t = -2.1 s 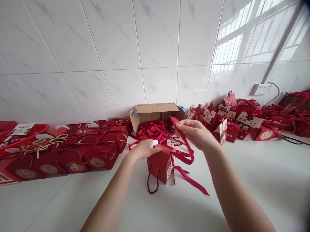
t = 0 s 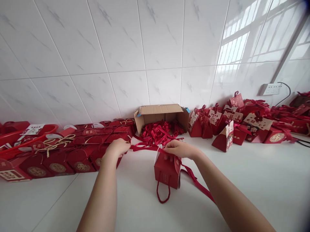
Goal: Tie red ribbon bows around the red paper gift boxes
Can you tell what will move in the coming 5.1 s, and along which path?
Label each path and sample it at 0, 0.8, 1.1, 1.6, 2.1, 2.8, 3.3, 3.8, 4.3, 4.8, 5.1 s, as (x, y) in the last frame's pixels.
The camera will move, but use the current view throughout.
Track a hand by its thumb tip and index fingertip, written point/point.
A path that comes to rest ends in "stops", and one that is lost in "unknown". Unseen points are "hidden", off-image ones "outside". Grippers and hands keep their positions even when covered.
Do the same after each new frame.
red gift box with cord handle: (168, 169) (168, 168) (169, 168) (170, 176) stops
red satin ribbon: (148, 148) (187, 166) (185, 155) (184, 156) (183, 155) (185, 158) (185, 157) (186, 141) (182, 137) (169, 127) (168, 131)
left hand: (133, 145)/(129, 148) (155, 170)/(160, 164) (152, 145)/(155, 145) (139, 157)/(145, 154) (134, 160)/(139, 158) (141, 169)/(142, 168) (127, 160)/(128, 159) (147, 122)/(147, 119) (152, 121)/(153, 118) (171, 130)/(158, 124) (168, 133)/(164, 121)
right hand: (164, 151)/(166, 160) (189, 170)/(188, 182) (198, 150)/(195, 153) (197, 157)/(205, 159) (206, 147)/(201, 145) (203, 150)/(198, 147) unknown

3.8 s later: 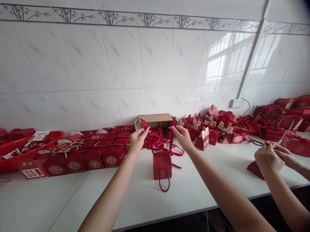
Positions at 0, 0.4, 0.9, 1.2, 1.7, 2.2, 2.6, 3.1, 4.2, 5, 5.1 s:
red gift box with cord handle: (162, 166) (162, 166) (162, 166) (162, 166) (162, 166) (162, 168) (163, 167) (163, 168) (164, 174) (165, 176) (165, 176)
red satin ribbon: (171, 140) (169, 138) (162, 133) (161, 135) (158, 140) (166, 154) (166, 154) (166, 159) (164, 161) (168, 156) (168, 155)
left hand: (149, 130)/(149, 128) (152, 129)/(152, 127) (162, 134)/(155, 131) (161, 136)/(159, 129) (155, 134)/(157, 128) (136, 159)/(137, 151) (133, 162)/(133, 155) (139, 165)/(139, 163) (158, 162)/(153, 170) (167, 161)/(162, 156) (163, 158)/(159, 154)
right hand: (171, 128)/(169, 131) (169, 128)/(165, 130) (163, 132)/(160, 133) (164, 134)/(159, 136) (161, 139)/(157, 137) (188, 151)/(186, 151) (192, 155)/(192, 153) (194, 154)/(196, 150) (170, 159)/(174, 165) (176, 155)/(175, 155) (176, 156)/(176, 155)

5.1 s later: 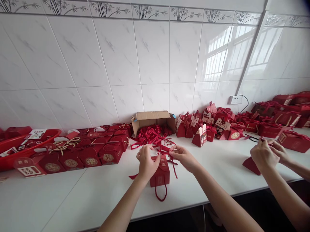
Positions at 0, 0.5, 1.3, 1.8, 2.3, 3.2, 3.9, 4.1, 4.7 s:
red gift box with cord handle: (160, 173) (159, 173) (156, 176) (158, 176) (158, 177) (156, 179) (157, 182) stops
red satin ribbon: (163, 151) (161, 156) (160, 160) (157, 159) (156, 165) (157, 164) (152, 168) (152, 168) (150, 172)
left hand: (158, 155)/(155, 151) (151, 157)/(147, 152) (164, 147)/(164, 152) (153, 159)/(154, 162) (157, 165)/(155, 161) (155, 161)/(154, 157) (152, 167)/(154, 168) stops
right hand: (171, 152)/(171, 152) (160, 158)/(159, 160) (157, 163)/(159, 168) (158, 160)/(161, 156) (159, 161)/(157, 162) (156, 162)/(157, 170) (162, 167)/(161, 163) (163, 176)/(160, 167) (159, 167)/(152, 169)

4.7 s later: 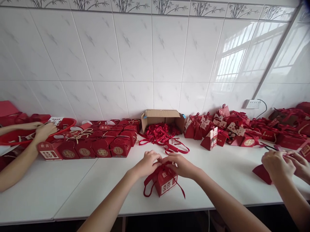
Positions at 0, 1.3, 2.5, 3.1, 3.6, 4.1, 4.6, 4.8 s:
red satin ribbon: (160, 168) (161, 170) (162, 170) (163, 167) (164, 166) stops
left hand: (160, 163)/(162, 165) (163, 169)/(162, 171) (164, 172)/(161, 171) (166, 165)/(164, 166) (167, 166)/(165, 168) (168, 170)/(164, 167) (168, 165)/(166, 166) (168, 167)/(165, 167)
right hand: (169, 165)/(162, 166) (171, 170)/(160, 176) (170, 171)/(160, 175) (171, 170)/(161, 175) (170, 164)/(172, 163) (174, 160)/(177, 160) (172, 162)/(174, 166) (173, 163)/(177, 169)

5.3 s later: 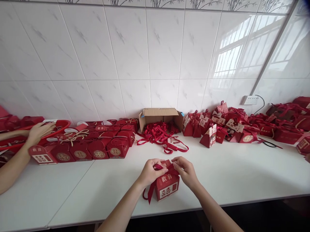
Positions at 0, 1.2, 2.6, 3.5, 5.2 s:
red gift box with cord handle: (166, 182) (213, 161) (246, 143) stops
red satin ribbon: (165, 168) (211, 151) (247, 134) stops
red and white printed tag: (168, 184) (207, 162) (243, 144) stops
red gift box with gold emblem: (118, 148) (118, 148) (148, 170) (153, 168) (157, 172)
short dark red strip: hidden (176, 161) (176, 161) (200, 155) (203, 164)
left hand: (168, 169)/(162, 171) (151, 192)/(153, 183) (151, 185)/(145, 167) (166, 184)/(171, 181) unknown
right hand: (174, 162)/(179, 170) (211, 174)/(228, 163) (216, 175)/(217, 171) (185, 170)/(190, 161) unknown

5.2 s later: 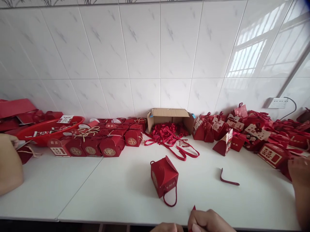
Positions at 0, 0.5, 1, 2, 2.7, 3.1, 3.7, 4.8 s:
red gift box with gold emblem: (164, 176) (164, 176) (164, 176) (164, 176) (170, 180) (171, 180) (170, 181) (165, 182)
red satin ribbon: hidden hidden (167, 230) (200, 194) (205, 182) (203, 182) (201, 187) (180, 193)

